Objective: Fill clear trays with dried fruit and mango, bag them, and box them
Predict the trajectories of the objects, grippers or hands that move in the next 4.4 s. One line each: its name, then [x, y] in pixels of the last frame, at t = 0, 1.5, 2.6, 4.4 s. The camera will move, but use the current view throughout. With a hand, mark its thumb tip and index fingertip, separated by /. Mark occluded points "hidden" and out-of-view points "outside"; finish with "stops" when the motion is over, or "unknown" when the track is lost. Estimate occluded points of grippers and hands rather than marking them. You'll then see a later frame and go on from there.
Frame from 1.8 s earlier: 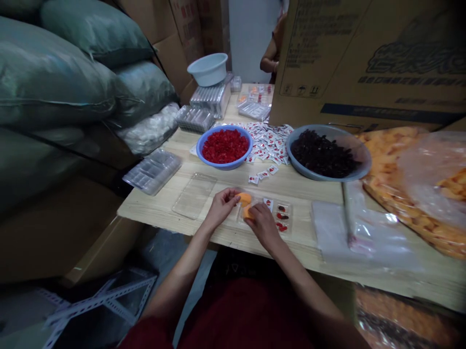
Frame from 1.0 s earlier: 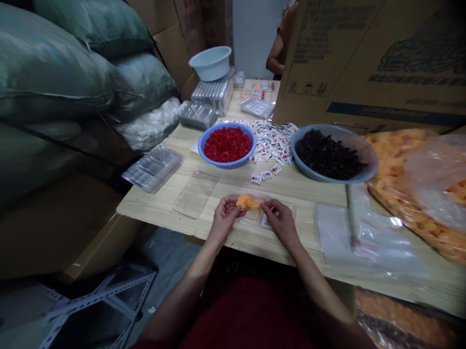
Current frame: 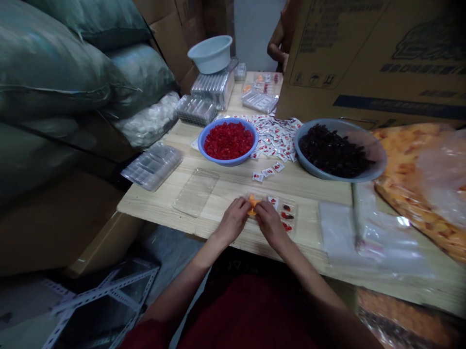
clear compartment tray: [271, 212] [271, 212] [271, 212] [269, 203]
clear tray lid: [197, 192] [196, 192] [195, 193] [272, 202]
left hand: [248, 212]/[255, 211] [213, 192]/[208, 195] [211, 189]/[211, 196] [247, 201]/[245, 193]
right hand: [258, 213]/[251, 215] [277, 214]/[271, 208] [238, 208]/[235, 207] unknown

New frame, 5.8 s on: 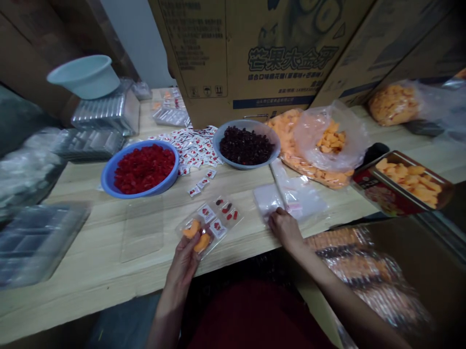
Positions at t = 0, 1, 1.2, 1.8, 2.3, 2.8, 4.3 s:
orange mango slices: [197, 235] [226, 224] [226, 229] [239, 235] [243, 231] [260, 225] hidden
clear compartment tray: [210, 222] [240, 214] [240, 219] [252, 230] [259, 224] [279, 212] outside
clear tray lid: [210, 221] [240, 213] [239, 218] [252, 229] [258, 223] [278, 211] outside
clear plastic bag: [269, 204] [270, 207] [269, 208] [267, 207] [269, 205] [279, 209] outside
left hand: [200, 234]/[198, 224] [229, 224]/[227, 215] [232, 226]/[230, 219] [245, 236]/[243, 230] [250, 228]/[246, 227] unknown
right hand: [270, 219]/[269, 222] [268, 214]/[273, 220] [274, 211]/[277, 217] [273, 211]/[272, 212] [278, 221]/[277, 223] [272, 232]/[267, 238] outside

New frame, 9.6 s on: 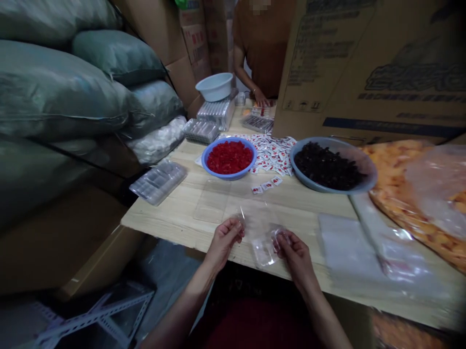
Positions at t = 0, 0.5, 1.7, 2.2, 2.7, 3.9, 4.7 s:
clear compartment tray: [261, 233] [270, 235] [274, 227] stops
red dried fruit piece: hidden hidden [226, 159] [288, 220] hidden [291, 218] [291, 218]
dark dried fruit piece: hidden hidden [318, 161] [322, 169] [291, 223] [288, 220] [288, 220]
red dried fruit piece: hidden hidden hidden hidden [235, 164] [287, 224] [285, 227]
dark dried fruit piece: hidden hidden hidden hidden hidden [333, 188] [290, 230]
left hand: [242, 225]/[241, 225] [262, 202]/[262, 192] [232, 159]/[233, 160] [295, 216]/[297, 219] [242, 166]/[242, 163] [292, 222]/[292, 223] [228, 167]/[225, 161]
right hand: [279, 237]/[278, 232] [294, 232]/[288, 224] [315, 170]/[315, 164] [326, 170]/[321, 168] [293, 222]/[288, 223] [334, 185]/[337, 185] [319, 223]/[313, 224]

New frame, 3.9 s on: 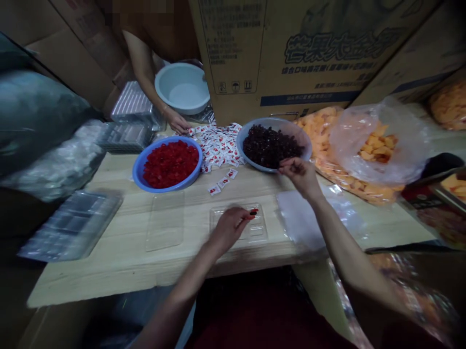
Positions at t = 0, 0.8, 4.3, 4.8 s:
dark dried fruit piece: [280, 170] [254, 221] stops
left hand: [250, 219]/[252, 220] [169, 179]/[164, 173] [143, 192]/[143, 185] [150, 187]/[148, 181]
right hand: [278, 170]/[281, 169] [274, 211]/[269, 213] unknown

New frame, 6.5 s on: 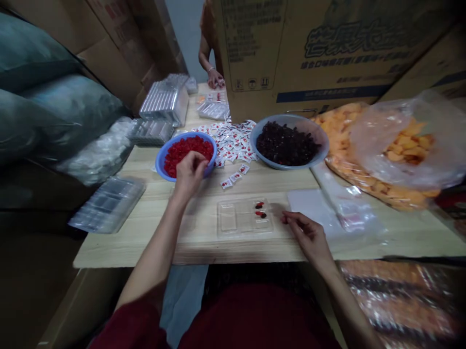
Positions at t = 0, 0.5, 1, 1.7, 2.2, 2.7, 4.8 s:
pair of red dried fruit pieces: [203, 163] [262, 223] stops
small white and red sachet: [226, 183] [226, 183] [224, 184] [245, 209] [249, 207] [244, 206] [244, 206]
small white and red sachet: [235, 176] [235, 176] [234, 178] [264, 209] [251, 217] [245, 222] [260, 219]
left hand: [211, 165]/[211, 164] [255, 207]/[259, 204] [227, 184]/[227, 183] [248, 202]/[253, 203] [249, 211]/[251, 202] [245, 222]/[246, 217] [260, 190]/[259, 185]
right hand: [288, 218]/[282, 214] [284, 221]/[276, 217] [242, 180]/[235, 177] [274, 210]/[266, 208] [258, 218]/[250, 218] [256, 221]/[246, 215] unknown

